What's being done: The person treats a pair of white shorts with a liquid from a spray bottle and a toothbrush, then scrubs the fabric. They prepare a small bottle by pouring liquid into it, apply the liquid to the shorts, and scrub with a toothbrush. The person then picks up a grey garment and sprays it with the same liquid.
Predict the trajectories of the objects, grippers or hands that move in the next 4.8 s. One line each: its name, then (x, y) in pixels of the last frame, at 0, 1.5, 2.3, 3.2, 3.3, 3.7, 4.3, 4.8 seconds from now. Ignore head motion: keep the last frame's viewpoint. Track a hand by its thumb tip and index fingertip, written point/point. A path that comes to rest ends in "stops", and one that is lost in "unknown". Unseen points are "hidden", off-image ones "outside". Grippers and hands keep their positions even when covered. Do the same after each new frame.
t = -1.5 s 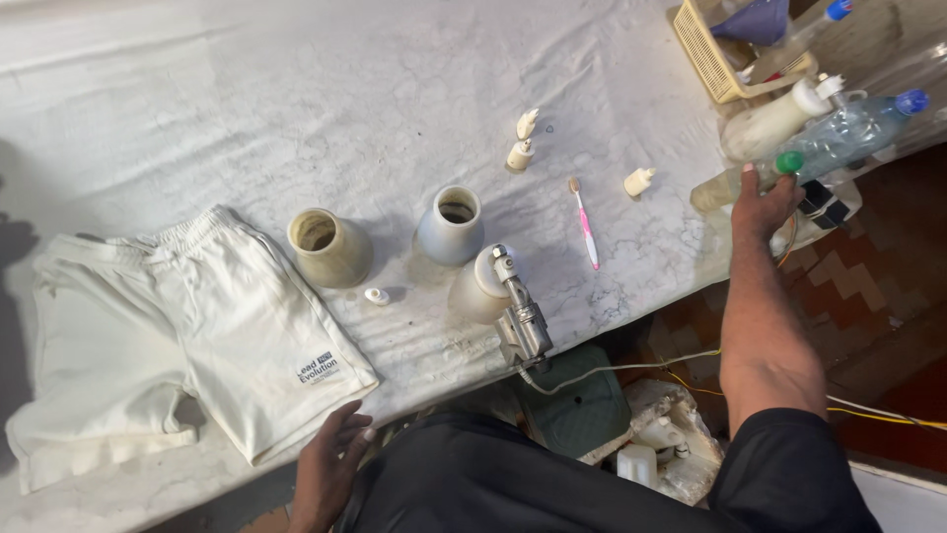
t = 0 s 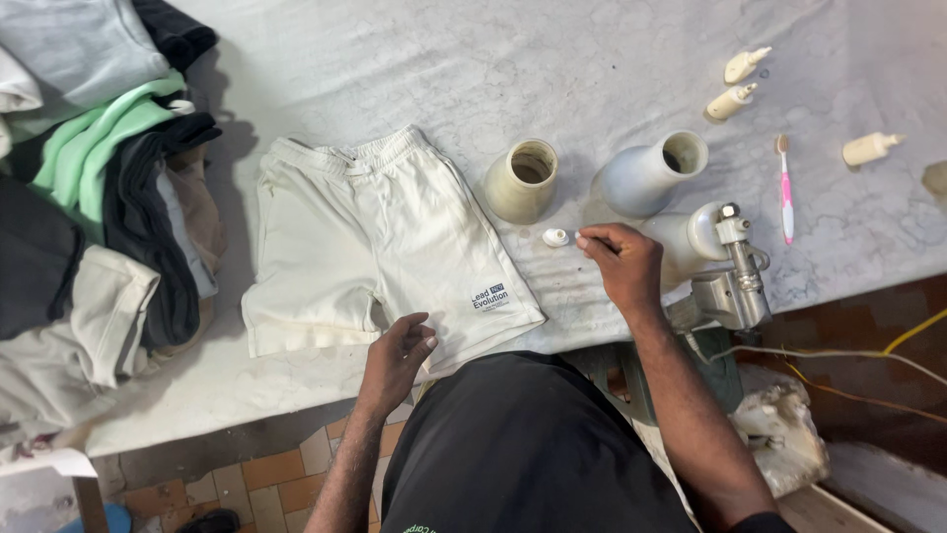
pink toothbrush: (786, 190) (786, 190) (810, 207) (546, 295) (545, 294) (556, 285) (551, 295) (549, 291)
small white dropper bottle: (555, 237) (555, 237) (539, 242) (432, 314) (437, 309) (439, 306) (439, 305) (431, 309)
left hand: (435, 341)/(427, 318) (478, 320)/(473, 293) (549, 246)/(542, 226) (448, 318)/(436, 298) (454, 312)/(442, 296) (454, 310)/(442, 296) (451, 310)/(440, 296) (447, 313)/(436, 300)
right hand: (582, 241)/(583, 231) (669, 241)/(672, 207) (798, 195)/(810, 183) (524, 312)/(535, 294) (527, 312)/(542, 296) (531, 309)/(537, 311) (525, 313)/(536, 302) (524, 312)/(535, 296)

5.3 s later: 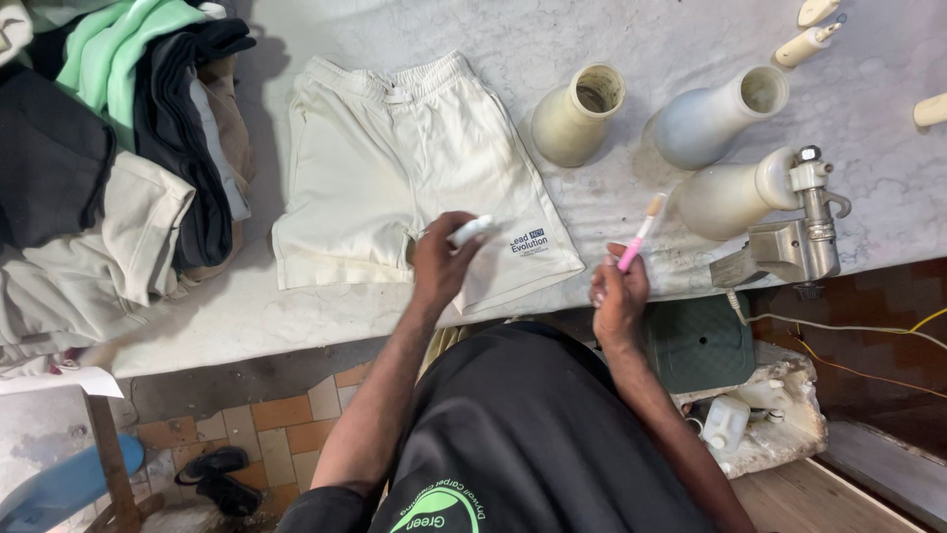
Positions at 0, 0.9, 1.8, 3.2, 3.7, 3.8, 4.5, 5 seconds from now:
pink toothbrush: (636, 244) (602, 265) (558, 230) (564, 228) (441, 250) (465, 245) (494, 250) (467, 244)
small white dropper bottle: (471, 231) (646, 210) stops
left hand: (486, 238)/(477, 221) (552, 323)/(559, 269) (527, 366)/(542, 292) (533, 358)/(546, 289) (468, 267)/(482, 261) (461, 264)/(468, 252) (467, 247)/(456, 246) (447, 242)/(446, 241)
right hand: (608, 261)/(609, 250) (610, 292)/(611, 268) (565, 253)/(553, 232) (573, 257)/(567, 234) (500, 310)/(513, 268) (500, 324)/(511, 275) (506, 333)/(509, 277) (508, 328)/(508, 275)

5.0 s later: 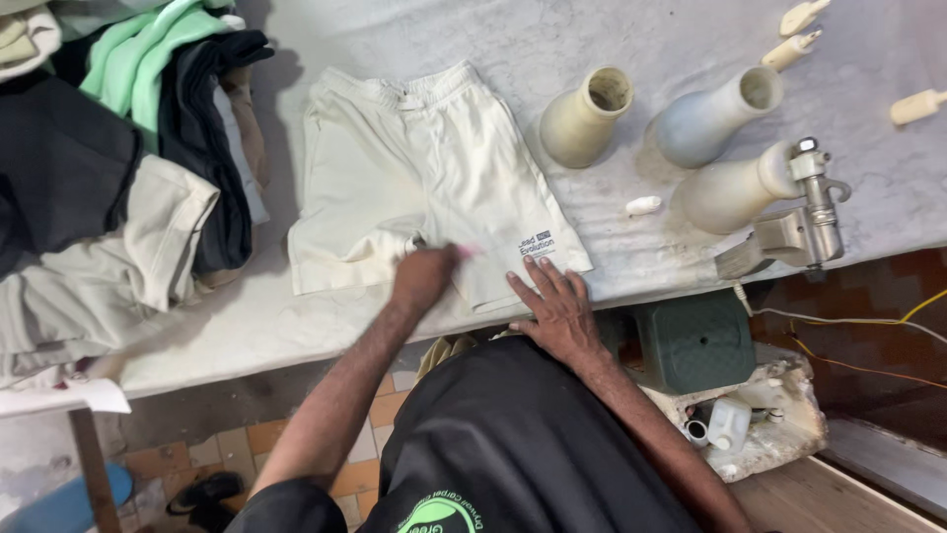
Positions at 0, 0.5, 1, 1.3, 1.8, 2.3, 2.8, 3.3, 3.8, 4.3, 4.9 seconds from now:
pink toothbrush: (468, 250) (443, 244) (425, 201) (449, 247) (451, 254) (551, 268) (833, 97) (802, 150) (815, 156) stops
small white dropper bottle: (644, 206) (644, 206) (644, 206) (644, 206) (644, 206) (667, 282) (945, 189) (878, 169) (863, 169) stops
metal spray gun with plastic tank: (769, 204) (769, 204) (769, 204) (769, 204) (769, 204) (769, 204) (769, 204) (769, 204) (754, 203) (751, 285) (657, 404)
left hand: (448, 248)/(447, 247) (438, 251)/(436, 251) (421, 222)/(421, 229) (440, 266)/(442, 270) (446, 273)/(448, 273) (537, 284)/(533, 282) (801, 116)/(799, 99) (826, 152)/(793, 141) (530, 239)/(520, 236) (541, 305)/(534, 273) (552, 316)/(553, 277)
right hand: (511, 331)/(510, 278) (516, 326)/(515, 272) (554, 292)/(559, 265) (574, 287)/(575, 277) (639, 257)/(668, 234) (647, 290)/(664, 271) (884, 189)/(914, 182) (821, 175)/(856, 164) (690, 261)/(701, 244) (714, 330)/(717, 320) (648, 441)/(678, 420)

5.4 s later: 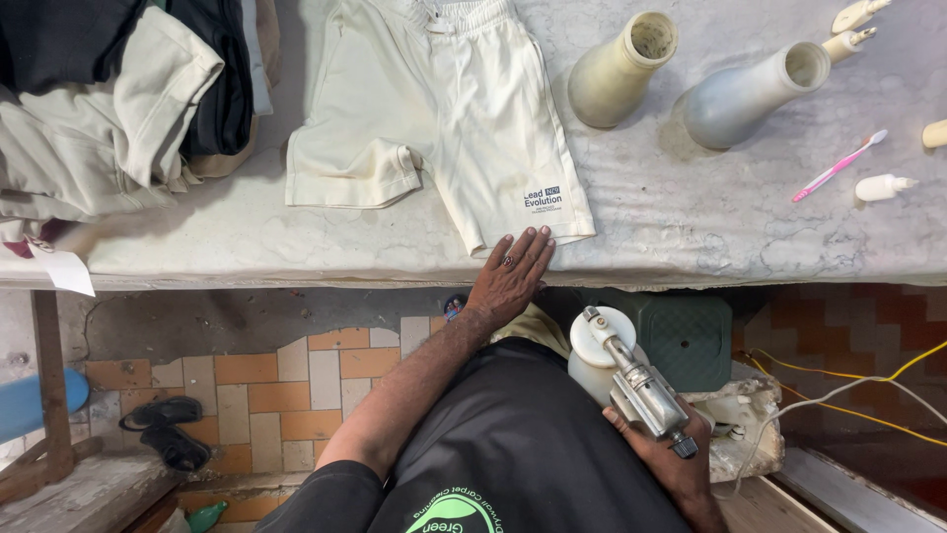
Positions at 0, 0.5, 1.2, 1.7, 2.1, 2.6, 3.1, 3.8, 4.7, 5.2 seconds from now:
metal spray gun with plastic tank: (624, 373) (621, 365) (631, 356) (627, 364) (737, 273) (703, 178) (733, 161) stops
left hand: (541, 283)/(551, 243) (541, 286)/(551, 243) (541, 288)/(550, 243) (540, 290)/(547, 247) (500, 301)/(501, 287) (392, 228)/(401, 200) outside outside (357, 255)/(365, 222) (369, 256)/(387, 219)
right hand: (610, 417)/(639, 400) (610, 404)/(640, 392) (611, 398)/(643, 392) (614, 409)/(636, 387) (699, 310)/(715, 298) (675, 222)/(684, 210) (650, 233)/(639, 255) outside (535, 239)/(530, 215) (522, 243)/(516, 217)

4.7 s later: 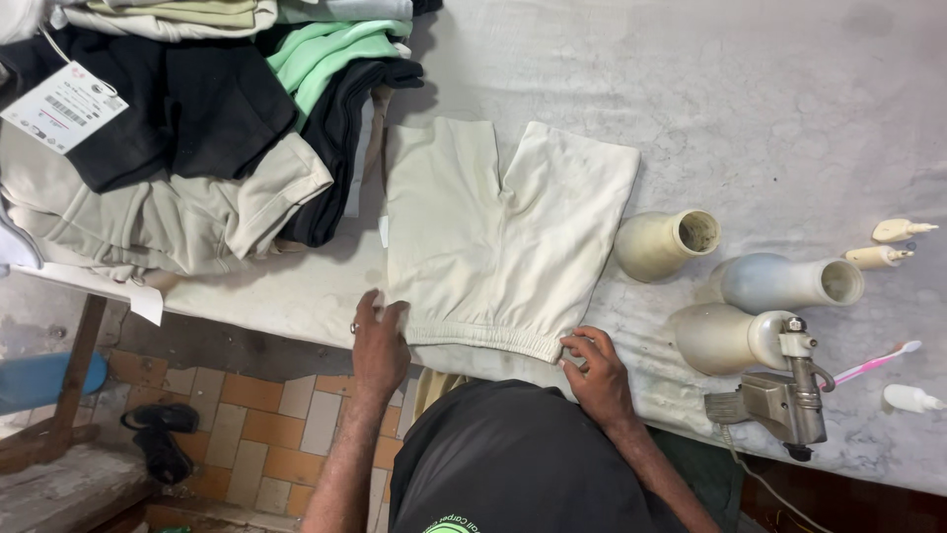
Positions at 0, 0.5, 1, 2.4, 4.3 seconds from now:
white shorts with logo: (503, 241) (502, 239) (505, 225) (531, 250) outside
left hand: (394, 339)/(409, 310) (405, 343)/(429, 313) (452, 315)/(455, 290) (513, 287)/(511, 233) (676, 52)/(698, 15)
right hand: (561, 364)/(561, 341) (548, 363)/(548, 339) (560, 321)/(569, 310) (562, 336)/(545, 318) (625, 357)/(627, 354)

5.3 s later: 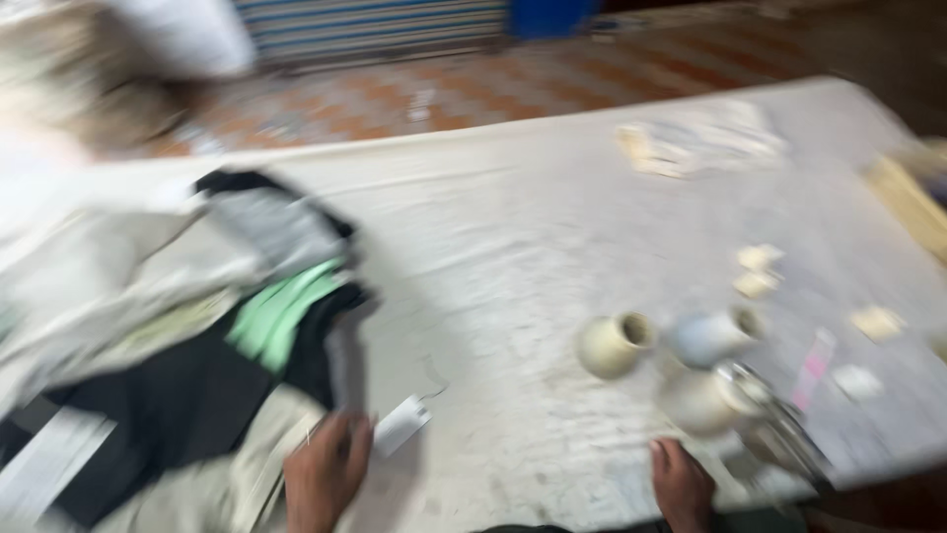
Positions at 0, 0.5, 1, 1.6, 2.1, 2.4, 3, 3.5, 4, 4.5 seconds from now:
light grey garment: hidden outside outside (487, 459) (501, 470) (504, 482) (502, 477) (504, 477) (515, 491) (522, 494)
left hand: (363, 421)/(355, 415) outside outside outside/(546, 495) (396, 521)/(362, 516) outside outside outside outside outside/(435, 526)

